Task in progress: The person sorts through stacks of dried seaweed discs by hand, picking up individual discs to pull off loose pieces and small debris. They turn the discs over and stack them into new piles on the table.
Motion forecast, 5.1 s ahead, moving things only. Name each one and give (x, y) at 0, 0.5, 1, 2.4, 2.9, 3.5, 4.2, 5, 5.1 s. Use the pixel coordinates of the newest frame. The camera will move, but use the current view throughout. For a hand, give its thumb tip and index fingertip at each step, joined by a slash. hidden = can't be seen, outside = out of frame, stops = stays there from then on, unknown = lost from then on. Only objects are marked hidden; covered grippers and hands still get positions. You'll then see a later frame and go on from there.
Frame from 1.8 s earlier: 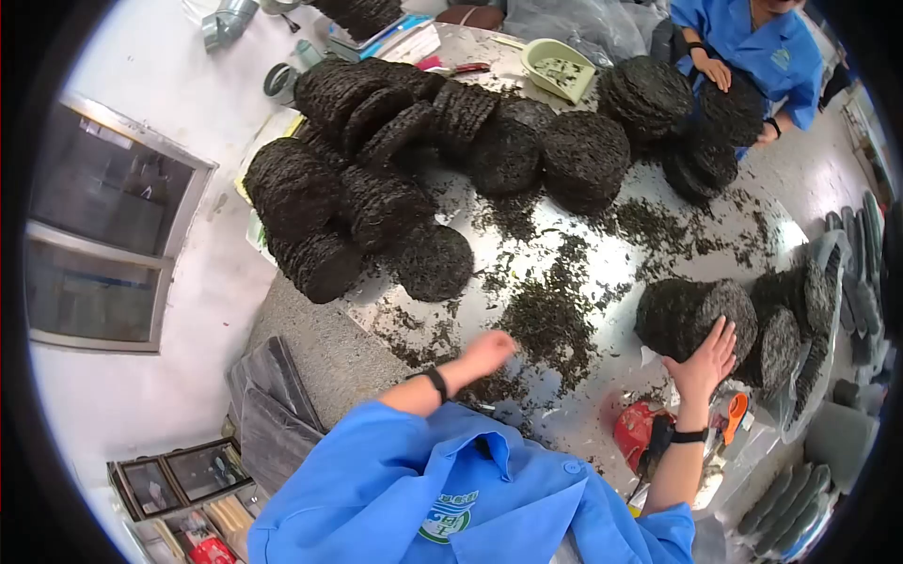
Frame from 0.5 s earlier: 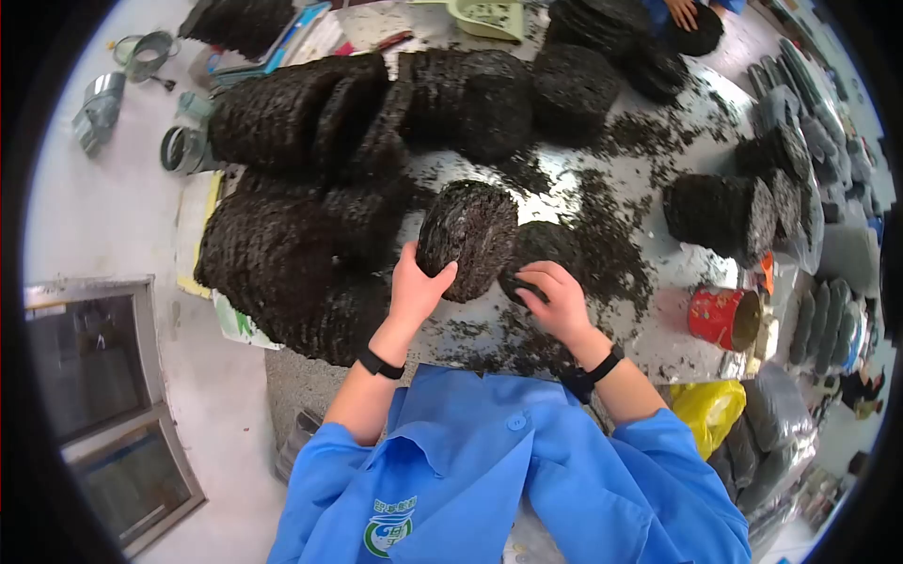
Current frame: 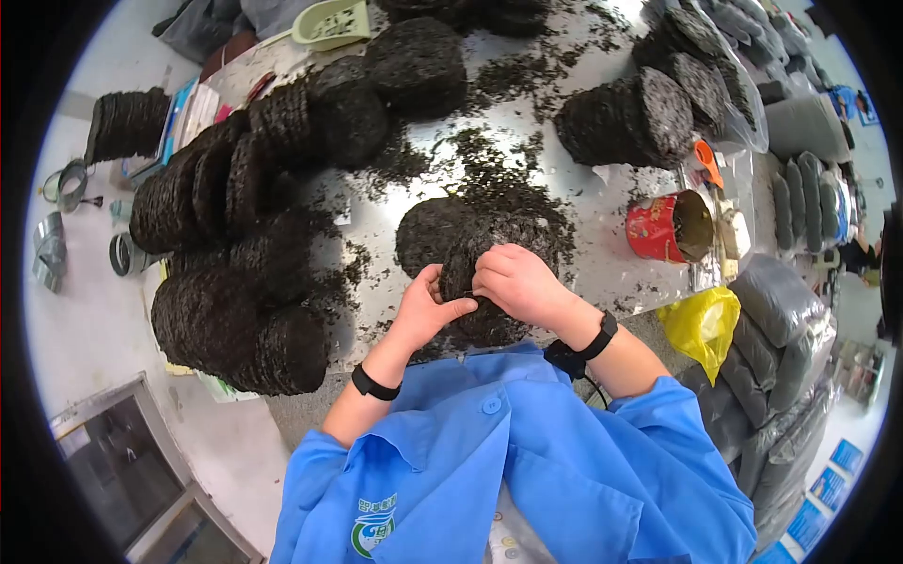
red tin can: (670, 227) (668, 227) (637, 231) stops
dried seaweed disc: (494, 268) (522, 271) (454, 306) (436, 283) (417, 282) (437, 251) (416, 275) (539, 211) (542, 213)
left hand: (474, 301)/(459, 272) (497, 284)/(488, 267) (429, 329)/(420, 313) (418, 304)/(412, 276) (388, 294)/(386, 271) (443, 292)/(426, 253) (374, 285)/(391, 275) (415, 257)/(400, 251) (420, 248)/(384, 243)
right hand: (483, 295)/(483, 290) (707, 221)/(705, 217) (632, 253)/(634, 248) (430, 331)/(442, 255) (561, 235)/(579, 205) (469, 308)/(454, 270) (595, 222)/(584, 217) (579, 252)/(583, 224) (551, 263)/(547, 235)

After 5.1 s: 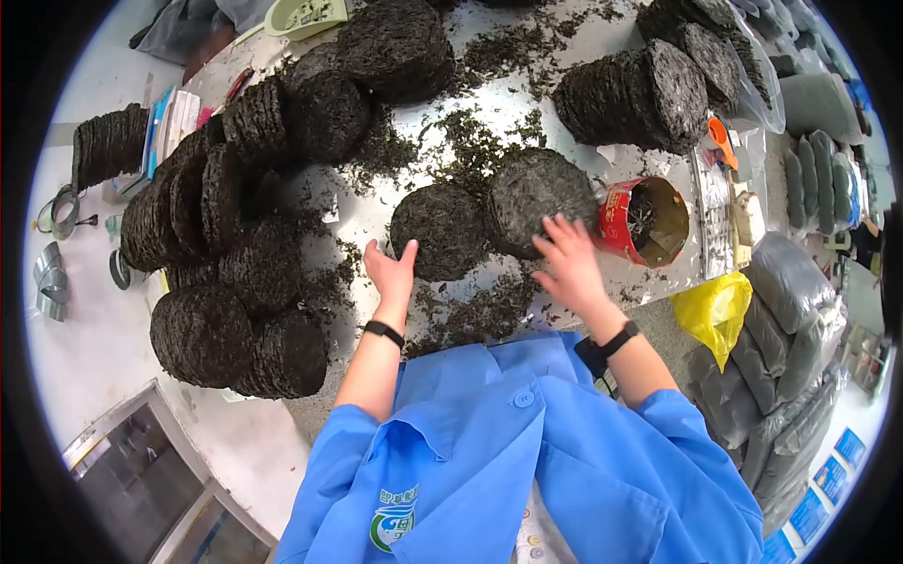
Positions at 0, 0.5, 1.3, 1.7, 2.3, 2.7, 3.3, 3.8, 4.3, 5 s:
dried seaweed disc: (439, 231) (408, 246) (632, 257) (687, 269) (755, 245) (721, 210) (536, 220) (586, 178) (508, 247) (540, 204)
dried seaweed disc: hidden hidden hidden hidden hidden hidden (463, 218) (392, 259) (497, 266) hidden
left hand: (411, 244)/(374, 240) (399, 274)/(399, 243) (508, 240)/(506, 232) (519, 220)/(516, 223) (692, 243)/(693, 236) (713, 275)/(724, 223) (479, 292)/(442, 246) (332, 315)/(352, 284) (434, 289)/(453, 269) (501, 215)/(514, 212)
right hand: (549, 264)/(543, 235) (428, 307)/(419, 243) (638, 307)/(642, 289) (703, 314)/(706, 289) (768, 284)/(770, 262) (742, 252)/(739, 227) (574, 259)/(559, 223) (609, 231)/(617, 189) (560, 246)/(552, 223) (550, 156)/(563, 149)

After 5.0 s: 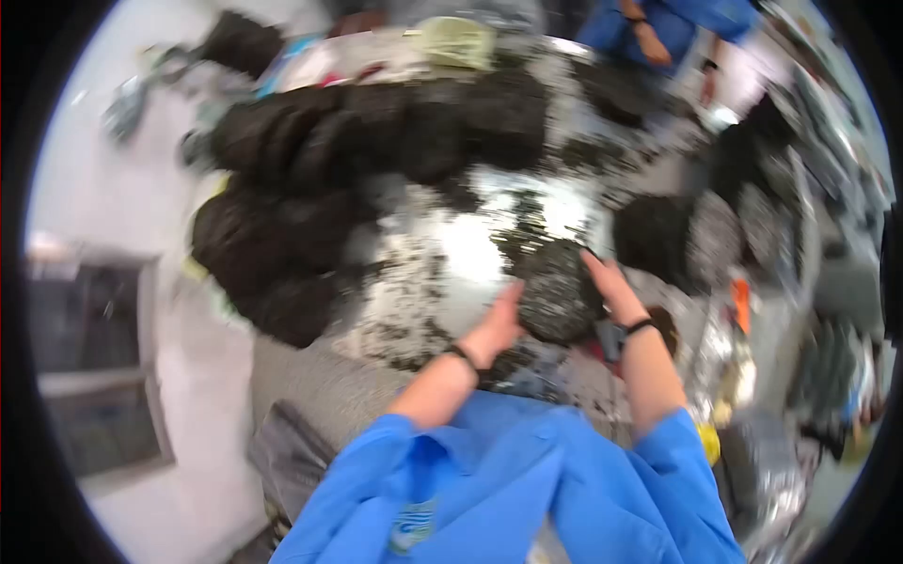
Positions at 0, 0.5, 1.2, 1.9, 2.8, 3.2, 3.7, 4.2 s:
dried seaweed disc: (247, 243) (247, 243) (285, 256) (458, 310) (548, 284) (560, 282) (592, 309) (721, 396)
left hand: (524, 284)/(536, 288) (233, 340)/(236, 338) (229, 328)/(236, 300) (447, 371)/(472, 342) (447, 333)/(405, 300) (493, 327)/(498, 315) (578, 334)/(580, 332) (639, 344)/(644, 340)
right hand: (584, 256)/(598, 257) (519, 270)/(524, 252) (339, 281)/(333, 263) (543, 339)/(569, 319) (577, 314)/(577, 303) (594, 313)/(594, 298) (602, 354)/(608, 335) (717, 430)/(725, 420)

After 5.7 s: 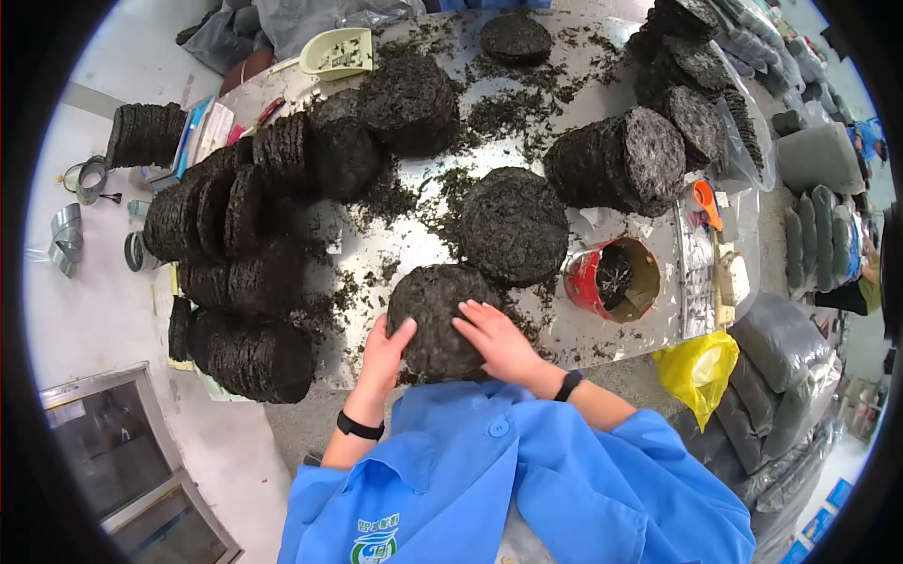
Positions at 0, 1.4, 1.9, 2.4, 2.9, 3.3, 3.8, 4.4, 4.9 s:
dried seaweed disc: (443, 319) (497, 231) (497, 231) hidden hidden hidden hidden hidden hidden
dried seaweed disc: hidden (476, 311) (501, 338) (504, 226) (504, 226) hidden hidden hidden hidden
dried seaweed disc: hidden hidden hidden (453, 323) (488, 272) (506, 228) (506, 228) hidden hidden
dried seaweed disc: hidden hidden hidden hidden (455, 324) (457, 324) (438, 316) (509, 232) (509, 232)
dried seaweed disc: hidden hidden hidden hidden hidden hidden hidden (419, 296) (381, 324)
left hand: (411, 318)/(407, 312) (402, 315)/(415, 316) (438, 298)/(413, 275) (417, 329)/(400, 321) (412, 313)/(396, 308) (433, 326)/(404, 316) (394, 328)/(384, 307) (436, 353)/(404, 300) (353, 347)/(354, 331)
right hand: (492, 353)/(464, 317) (528, 344)/(507, 320) (553, 357)/(536, 347) (550, 313)/(565, 270) (525, 315)/(519, 286) (481, 367)/(469, 321) (470, 364)/(451, 316) (456, 320)/(450, 300) (557, 283)/(567, 259)

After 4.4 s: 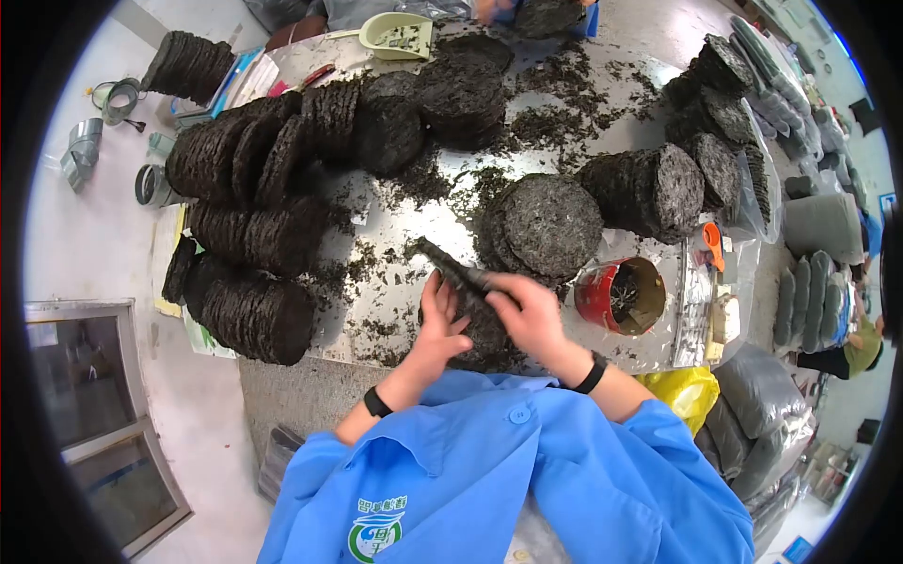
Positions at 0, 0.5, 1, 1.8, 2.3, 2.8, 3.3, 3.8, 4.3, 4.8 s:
dried seaweed disc: (454, 272) (414, 292) (546, 234) (546, 234) hidden hidden hidden hidden hidden hidden
dried seaweed disc: hidden (482, 319) (467, 314) (440, 282) (547, 231) (547, 231) (547, 231) (547, 231) hidden hidden
dried seaweed disc: hidden hidden hidden (414, 297) (438, 285) (558, 238) (642, 282) (709, 323) (549, 231) (553, 224)
dried seaweed disc: hidden hidden hidden hidden hidden (419, 304) (419, 304) (419, 304) (422, 307) (451, 288)
left hand: (466, 327)/(435, 275) (376, 313)/(378, 297) (448, 321)/(415, 296) (404, 308)/(417, 288) (390, 302)/(398, 283) (494, 279)/(475, 247) (617, 321)/(624, 314) (631, 314)/(628, 312) (413, 327)/(370, 307) (418, 317)/(410, 311)
right hand: (491, 297)/(489, 277) (580, 283)/(591, 264) (520, 357)/(516, 313) (469, 341)/(468, 295) (617, 257)/(635, 238) (562, 289)/(564, 266) (640, 325)/(643, 307) (709, 356)/(712, 338) (600, 291)/(599, 254) (461, 362)/(438, 309)

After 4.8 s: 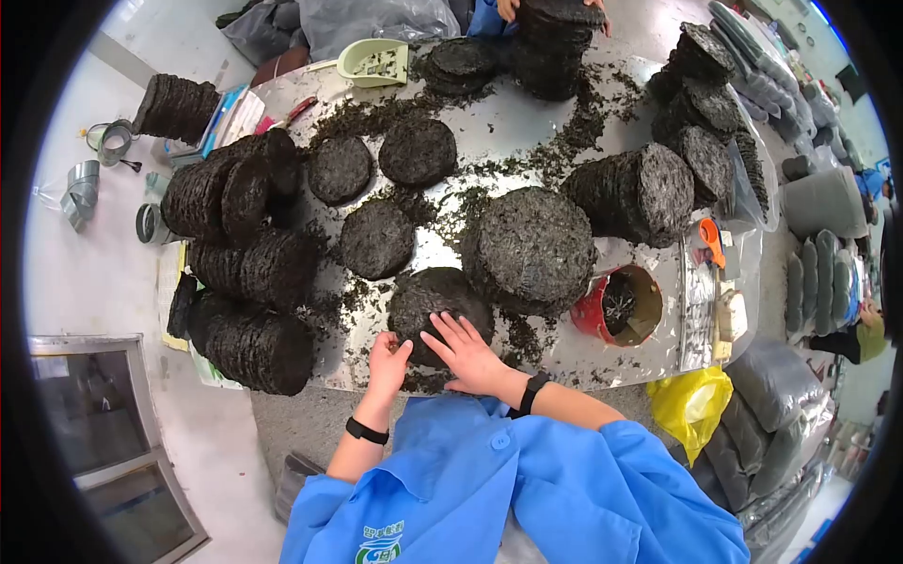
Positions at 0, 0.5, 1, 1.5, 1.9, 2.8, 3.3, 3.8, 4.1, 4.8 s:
dried seaweed disc: (440, 313) (500, 286) (535, 265) (623, 294) (688, 316) (690, 330) (595, 334) (547, 240) stops
left hand: (409, 344)/(401, 338) (389, 325)/(355, 319) (401, 304)/(386, 294) (563, 324)/(557, 313) (634, 324)/(633, 306) (626, 309)/(623, 305) (601, 281)/(610, 291) (400, 309)/(371, 307) (411, 333)/(399, 341) (382, 360)/(335, 330)
right hand: (453, 386)/(425, 336) (533, 299)/(538, 281) (569, 281)/(574, 258) (626, 369)/(607, 311) (660, 352)/(674, 326) (685, 362)/(692, 339) (654, 362)/(660, 330) (606, 244)/(608, 230) (517, 362)/(514, 348) (445, 342)/(460, 295)

